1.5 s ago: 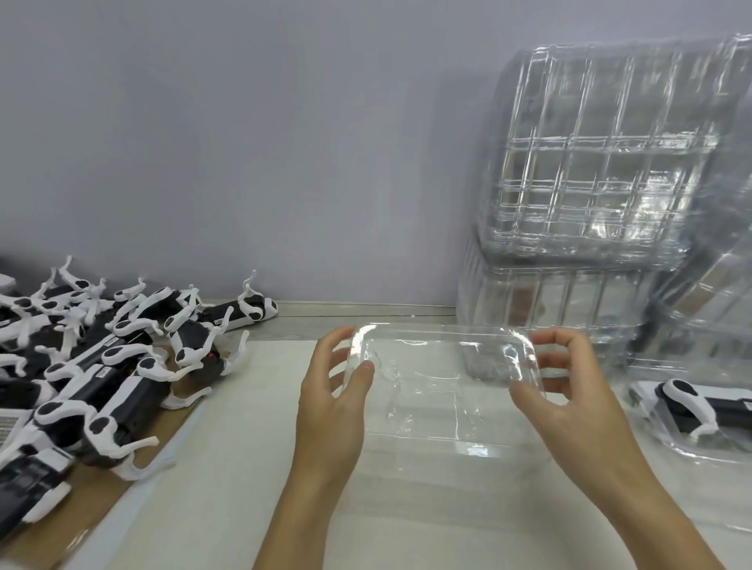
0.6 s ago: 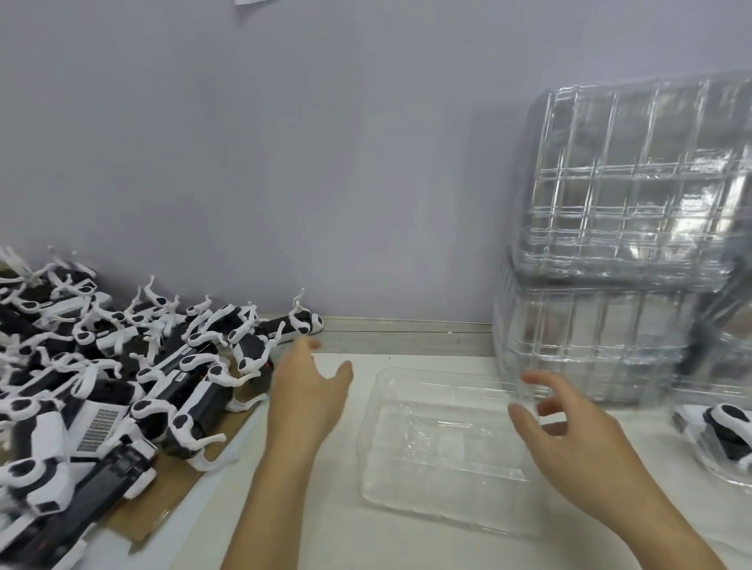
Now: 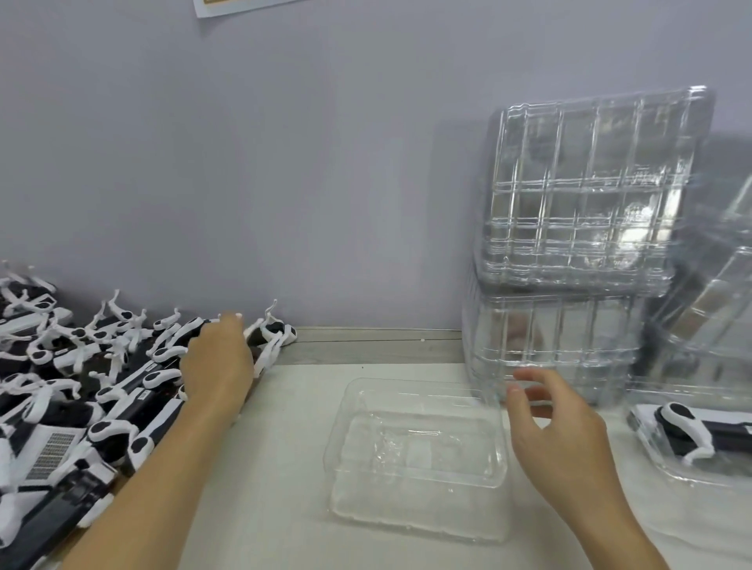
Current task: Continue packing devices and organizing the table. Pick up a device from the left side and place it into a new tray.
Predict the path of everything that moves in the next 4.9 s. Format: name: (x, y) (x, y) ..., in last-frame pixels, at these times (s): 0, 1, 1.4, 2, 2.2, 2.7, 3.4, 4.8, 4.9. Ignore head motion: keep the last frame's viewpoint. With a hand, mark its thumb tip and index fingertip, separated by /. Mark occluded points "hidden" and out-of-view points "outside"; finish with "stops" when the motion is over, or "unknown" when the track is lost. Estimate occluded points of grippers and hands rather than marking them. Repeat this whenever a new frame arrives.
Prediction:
clear plastic tray: (421, 456) (421, 456) (421, 456) (405, 480) (408, 478) (405, 474) (414, 471) (407, 466) (408, 466)
black and white robot dog: (256, 348) (442, 358) (471, 363) (387, 376) (399, 379) (412, 403) (414, 419) (398, 424) (399, 423)
left hand: (222, 337)/(231, 342) (424, 386)/(449, 389) (348, 389)/(346, 362) (362, 414)/(363, 367) (359, 412)/(358, 366) (358, 405)/(353, 363) stops
right hand: (510, 383)/(507, 371) (467, 352)/(435, 357) (493, 377)/(485, 361) (424, 380)/(398, 378) (435, 382)/(417, 390) (446, 401)/(444, 403) (441, 408)/(449, 421) (376, 443)/(392, 469) (379, 436)/(385, 458)

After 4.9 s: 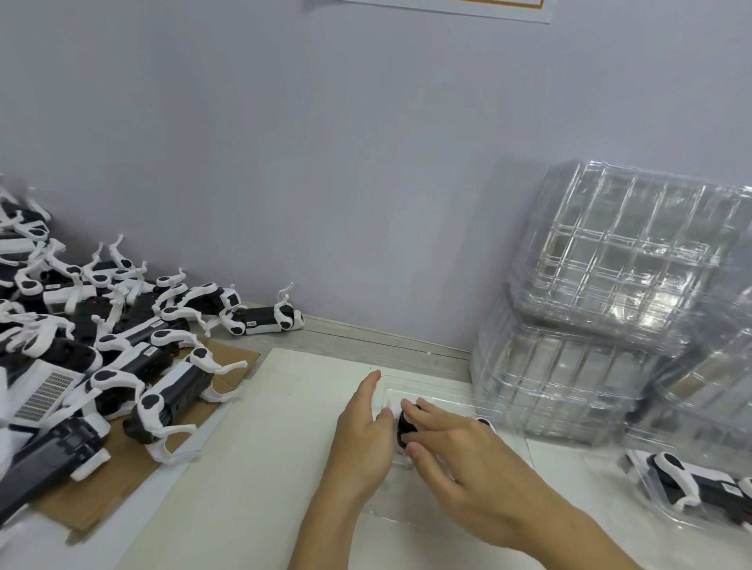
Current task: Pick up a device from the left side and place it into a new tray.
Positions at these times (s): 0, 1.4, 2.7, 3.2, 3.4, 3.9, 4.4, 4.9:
clear plastic tray: (437, 470) (435, 459) (589, 506) (603, 496) (609, 492) (623, 483) stops
black and white robot dog: (437, 428) (444, 431) (589, 463) (611, 467) (620, 469) (646, 473) stops
left hand: (383, 403)/(381, 363) (376, 401)/(379, 389) (506, 471)/(515, 442) unknown
right hand: (413, 437)/(406, 460) (488, 396)/(464, 371) (531, 376)/(507, 347) (539, 375)/(512, 348) (558, 375)/(529, 350) (591, 386)/(581, 368) (576, 394)/(565, 374) (623, 343)/(627, 327)

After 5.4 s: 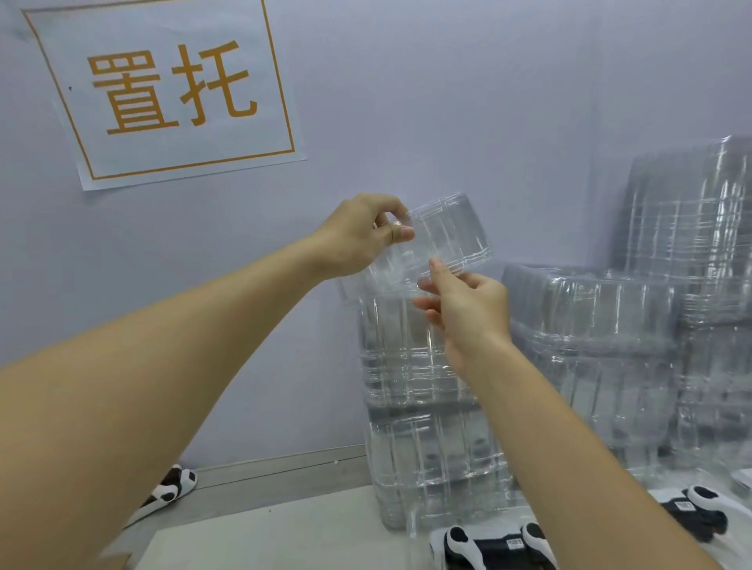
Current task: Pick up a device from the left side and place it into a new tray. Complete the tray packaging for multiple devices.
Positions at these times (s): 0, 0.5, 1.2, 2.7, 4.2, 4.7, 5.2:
clear plastic tray: (417, 244) (414, 247) (411, 241) outside outside outside outside
black and white robot dog: outside outside outside outside outside outside (194, 497)
bunch of nested clear trays: (419, 250) (417, 253) (416, 262) (448, 253) stops
left hand: (413, 229)/(409, 228) (408, 228)/(402, 235) (404, 215)/(400, 222) outside (110, 558)/(109, 565) outside (169, 540)/(151, 521)
right hand: (433, 258)/(428, 274) (431, 269)/(424, 278) (436, 282)/(427, 286) (297, 541)/(280, 520) (343, 560)/(342, 510) (326, 562)/(323, 513) (322, 548)/(307, 519)

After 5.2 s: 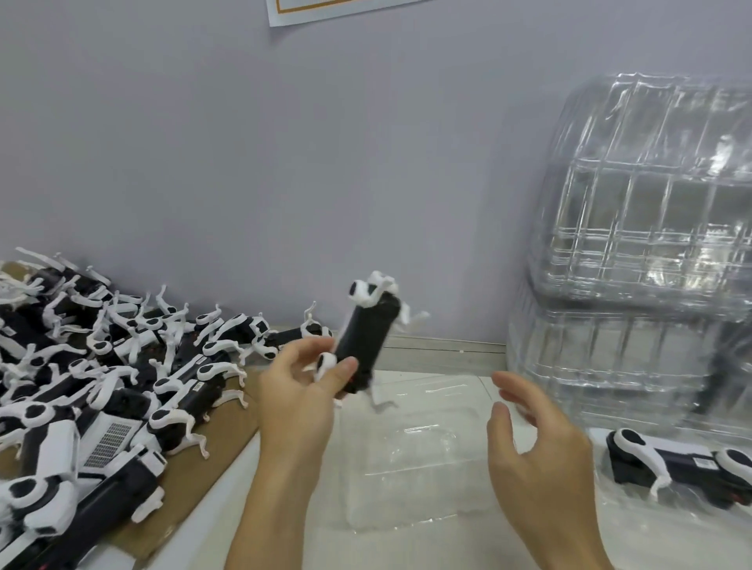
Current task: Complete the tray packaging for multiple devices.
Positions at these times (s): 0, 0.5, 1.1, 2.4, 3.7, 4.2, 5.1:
black and white robot dog: (364, 337) (504, 345) (501, 341) (497, 364) (425, 409) (422, 417) (406, 421)
left hand: (352, 362)/(340, 342) (480, 384)/(460, 369) (406, 313)/(404, 284) (391, 324)/(403, 327) (367, 411)/(361, 382) stops
right hand: (492, 406)/(486, 376) (502, 374)/(501, 336) (488, 379)/(503, 319) (510, 395)/(515, 365) (453, 411)/(435, 393) (449, 413)/(427, 387) (388, 437)/(372, 417)

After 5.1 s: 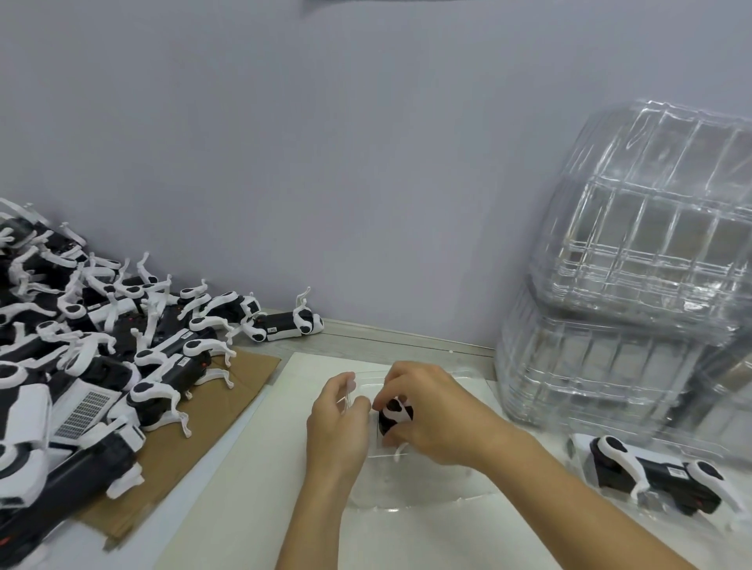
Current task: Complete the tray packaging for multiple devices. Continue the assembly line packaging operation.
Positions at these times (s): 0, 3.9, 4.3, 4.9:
clear plastic tray: (421, 449) outside stops
black and white robot dog: (405, 414) outside stops
clear plastic tray: hidden outside outside (734, 122)
right hand: (382, 428)/(367, 407) (699, 342)/(665, 314) (713, 348)/(701, 323) (702, 152)/(675, 170)

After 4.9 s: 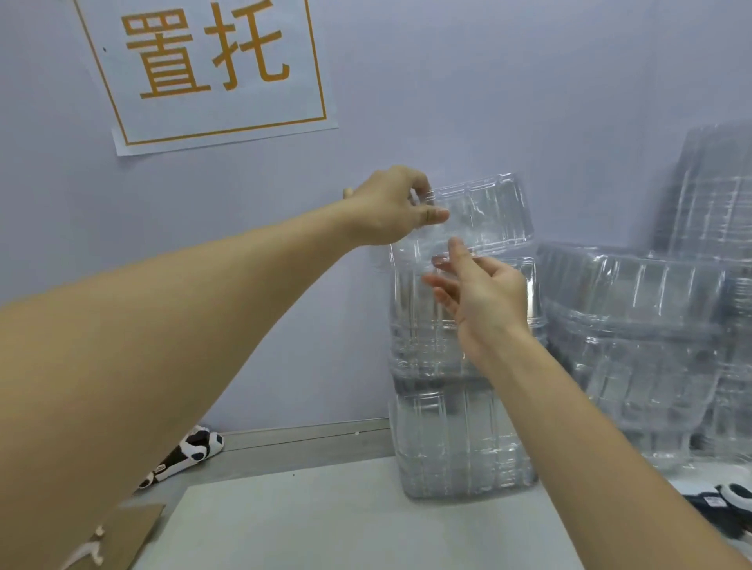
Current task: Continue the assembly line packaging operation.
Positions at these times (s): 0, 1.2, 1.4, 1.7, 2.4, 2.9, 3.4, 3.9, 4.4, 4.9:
clear plastic tray: (461, 217) (374, 112) (282, 241) (277, 444) (327, 538) (325, 569) stops
black and white robot dog: (182, 456) (182, 456) (182, 456) (182, 456) (182, 456) (182, 456) (193, 448) (208, 424) (248, 426) (296, 480)
left hand: (450, 207)/(427, 210) (345, 134)/(328, 145) (285, 273)/(271, 281) (276, 491)/(269, 489) (300, 522)/(294, 507) (236, 495)/(233, 485) (225, 434)/(221, 423) (173, 401)/(201, 389) (189, 449)/(197, 425) (259, 505)/(258, 476)
right hand: (452, 240)/(441, 256) (459, 257)/(458, 270) (465, 255)/(462, 277) (468, 324)/(448, 342) (385, 526)/(383, 486) (394, 502)/(396, 485) (420, 495)/(406, 478) (417, 496)/(408, 477) (376, 509)/(375, 460) (316, 525)/(322, 459)

